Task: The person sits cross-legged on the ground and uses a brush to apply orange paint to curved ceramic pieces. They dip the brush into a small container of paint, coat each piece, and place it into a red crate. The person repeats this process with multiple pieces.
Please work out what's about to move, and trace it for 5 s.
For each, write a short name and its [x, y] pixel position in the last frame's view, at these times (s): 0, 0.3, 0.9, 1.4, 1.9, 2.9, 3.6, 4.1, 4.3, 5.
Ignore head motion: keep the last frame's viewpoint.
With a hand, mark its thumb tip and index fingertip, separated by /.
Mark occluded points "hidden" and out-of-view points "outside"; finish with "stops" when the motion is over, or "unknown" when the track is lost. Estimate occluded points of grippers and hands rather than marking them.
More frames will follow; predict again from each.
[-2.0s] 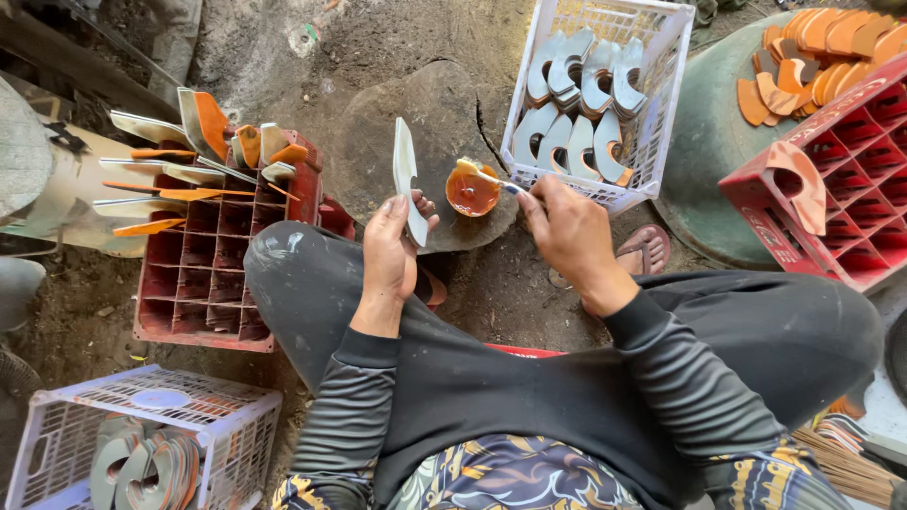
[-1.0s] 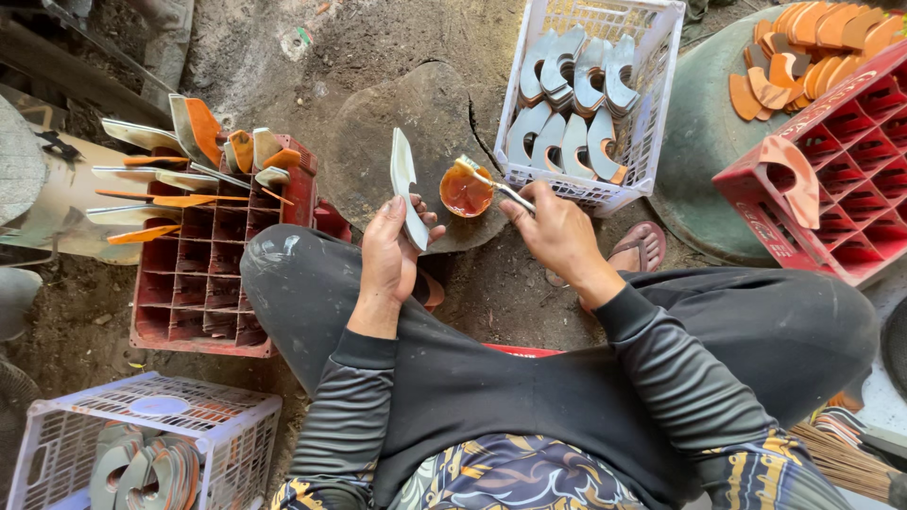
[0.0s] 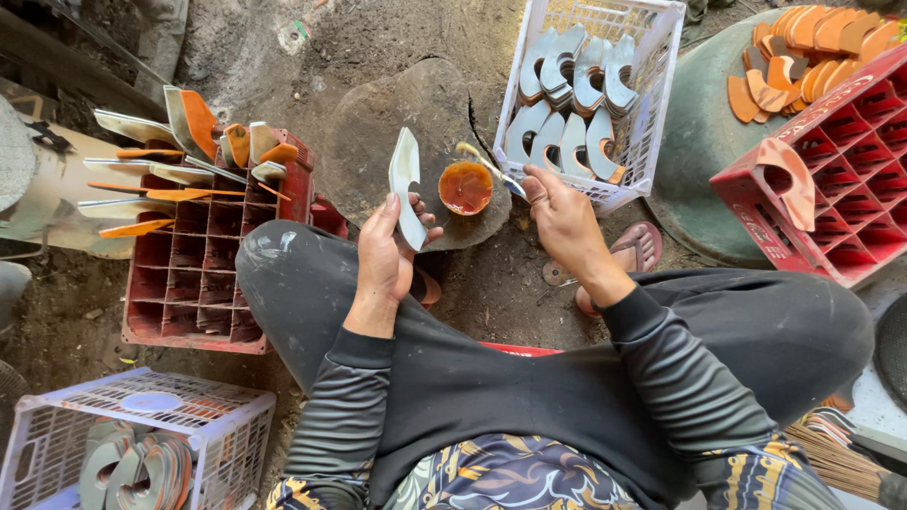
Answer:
blue and white toothbrush: [502, 176] [500, 166] [491, 175] [499, 167] [497, 168] [469, 208] [449, 219] [468, 190] [499, 161] [484, 193]
left hand: [389, 197]/[414, 199] [387, 197]/[417, 199] [385, 194]/[416, 197] [389, 197]/[420, 201] [388, 200]/[423, 203] [384, 201]/[418, 212] [372, 200]/[418, 215] [385, 203]/[420, 223] [378, 204]/[413, 221] [376, 202]/[410, 216]
right hand: [525, 180]/[527, 171] [519, 181]/[520, 195] [518, 181]/[515, 198] [518, 182]/[515, 193] [518, 181]/[508, 200] [492, 210]/[502, 213] [464, 237]/[474, 240] [482, 207]/[491, 217] [516, 182]/[522, 197] [495, 209]/[507, 219]

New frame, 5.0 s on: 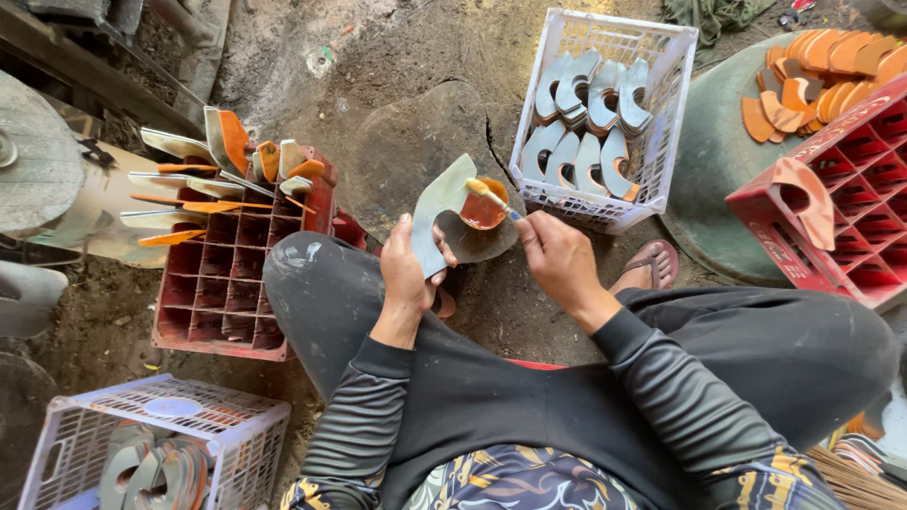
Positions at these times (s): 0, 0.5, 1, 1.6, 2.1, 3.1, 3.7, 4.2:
curved grey-white pieces held as one stack: [429, 208] [435, 209] [434, 210] [439, 214] [447, 206] [457, 233] [461, 241] [414, 215]
blue and white toothbrush: [505, 208] [480, 220] [488, 224] [472, 230] [516, 195] [523, 205] [528, 195] [510, 214]
left hand: [402, 215]/[433, 230] [407, 214]/[438, 231] [408, 216]/[434, 230] [414, 215]/[442, 232] [418, 213]/[447, 236] [423, 237]/[426, 174] [454, 255]/[456, 207] [427, 231]/[404, 199]
right hand: [515, 224]/[525, 234] [498, 232]/[509, 237] [504, 234]/[515, 237] [496, 239]/[507, 244] [538, 214]/[527, 210] [522, 235]/[524, 247] [533, 221]/[538, 243] [517, 223]/[531, 220]

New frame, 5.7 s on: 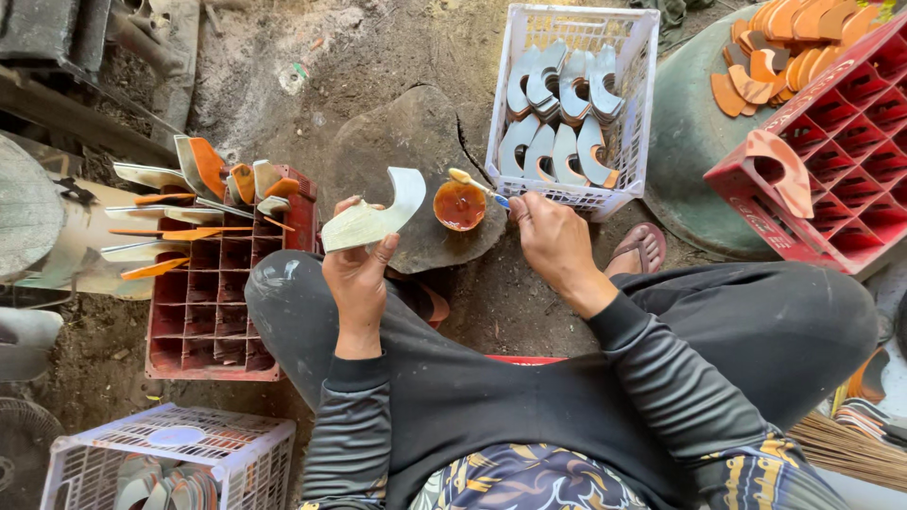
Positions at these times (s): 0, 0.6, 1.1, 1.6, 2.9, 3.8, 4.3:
curved grey-white pieces held as one stack: [388, 218] [387, 222] [386, 218] [397, 215] [420, 224] [411, 222] [409, 221]
blue and white toothbrush: [490, 194] [486, 204] [491, 214] [478, 188] [486, 181] [475, 200] [491, 182]
left hand: [396, 237]/[359, 201] [396, 240]/[345, 196] [392, 236]/[356, 202] [405, 240]/[372, 202] [422, 251]/[394, 206] [415, 246]/[383, 202] [408, 245]/[376, 203]
right hand: [513, 204]/[522, 216] [500, 221]/[515, 215] [507, 215]/[518, 224] [495, 212]/[500, 209] [496, 207]/[501, 202] [490, 222]/[494, 215] [503, 211]/[509, 208]

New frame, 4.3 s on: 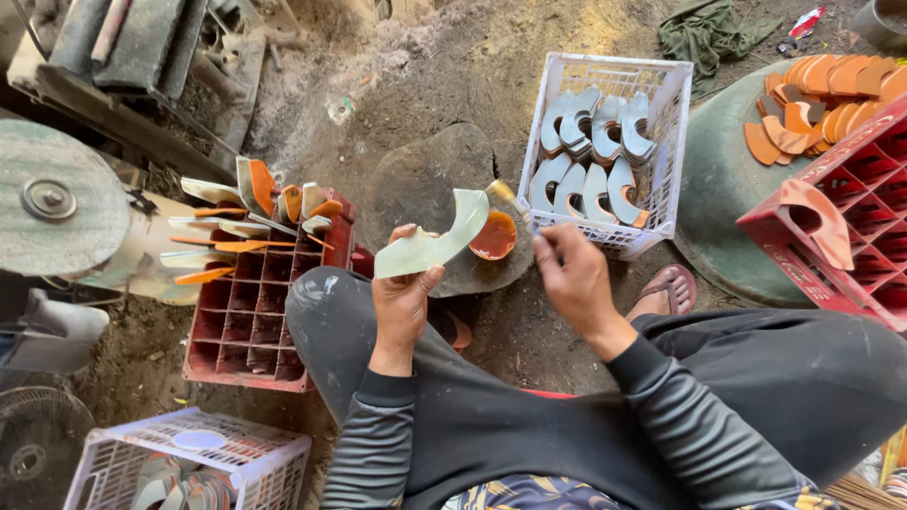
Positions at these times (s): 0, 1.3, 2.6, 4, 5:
curved grey-white pieces held as one stack: [445, 246] [456, 251] [514, 326] [484, 294] [463, 259]
blue and white toothbrush: [526, 215] [509, 243] [524, 231] [529, 232] [520, 236]
left hand: [443, 270]/[416, 228] [468, 276]/[460, 233] [484, 283]/[498, 285] [449, 274]/[483, 263] [460, 283]/[453, 236]
right hand: [536, 244]/[541, 241] [486, 277]/[501, 263] [523, 273]/[527, 277] [537, 252]/[516, 273] [523, 265]/[518, 287]

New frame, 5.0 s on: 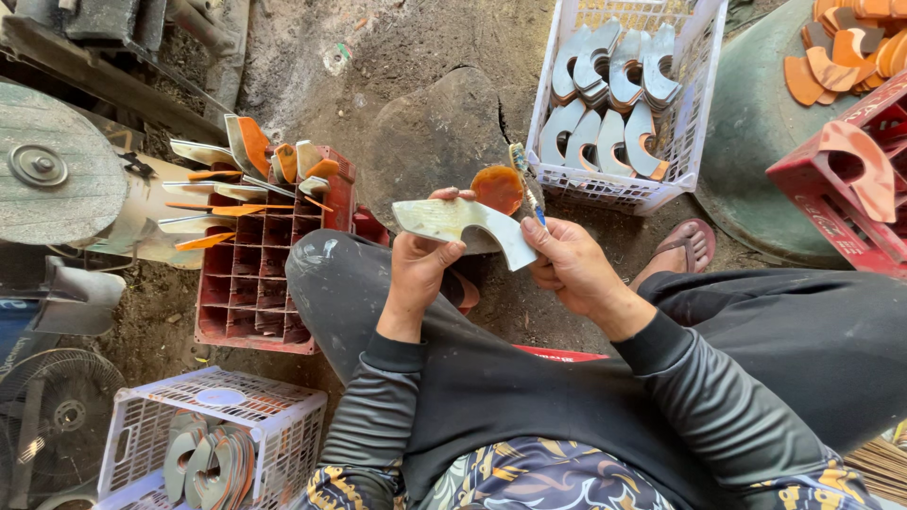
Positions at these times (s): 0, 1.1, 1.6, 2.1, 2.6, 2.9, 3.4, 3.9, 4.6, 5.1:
curved grey-white pieces held as one stack: [468, 217] [385, 193] [388, 191] [392, 190] [393, 188] [388, 188] [390, 191] [392, 195] [419, 199] [421, 199]
blue and white toothbrush: [529, 190] [517, 208] [526, 196] [524, 187] [525, 175] [528, 182] [542, 175] [529, 185] [466, 220] [497, 200]
left hand: [464, 244]/[455, 192] [404, 221]/[362, 186] [407, 218]/[365, 183] [411, 220]/[369, 183] [412, 220]/[372, 185] [401, 220]/[360, 185] [404, 218]/[372, 185] [406, 219]/[369, 183] [449, 230]/[403, 199] [449, 230]/[403, 196]
right hand: [532, 221]/[528, 245] [526, 217]/[539, 215] [531, 205]/[557, 200] [532, 215]/[556, 212] [549, 197]/[555, 206] [552, 194]/[544, 212] [545, 208]/[552, 200] [547, 202]/[548, 204] [494, 248]/[491, 253] [507, 234]/[509, 243]

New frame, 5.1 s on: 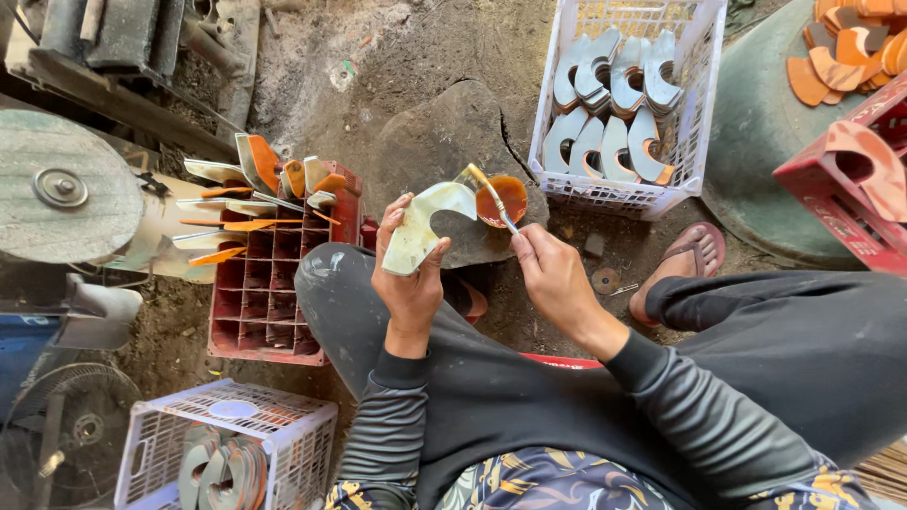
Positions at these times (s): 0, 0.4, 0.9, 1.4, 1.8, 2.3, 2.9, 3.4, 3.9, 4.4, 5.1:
curved grey-white pieces held as one stack: [422, 208] [434, 213] [421, 212] [401, 202] [405, 213] [398, 205] [394, 208] [392, 206] [414, 217] [411, 217] [402, 213]
blue and white toothbrush: [499, 207] [471, 230] [495, 214] [479, 232] [492, 224] [484, 245] [506, 219] [493, 240] [494, 221] [503, 241] [494, 257]
left hand: [451, 238]/[404, 206] [460, 242]/[419, 211] [444, 241]/[399, 209] [410, 229]/[376, 195] [398, 242]/[379, 196] [393, 233]/[370, 191] [380, 240]/[362, 196] [387, 244]/[363, 196] [405, 249]/[393, 198] [399, 247]/[390, 198] [390, 245]/[377, 196]
right hand: [509, 241]/[512, 250] [495, 255]/[499, 257] [508, 245]/[513, 249] [508, 255]/[511, 249] [516, 246]/[519, 242] [517, 265]/[520, 257] [534, 243]/[535, 241] [527, 258]/[528, 253] [526, 243]/[527, 235] [537, 257]/[539, 251] [530, 270]/[533, 262]

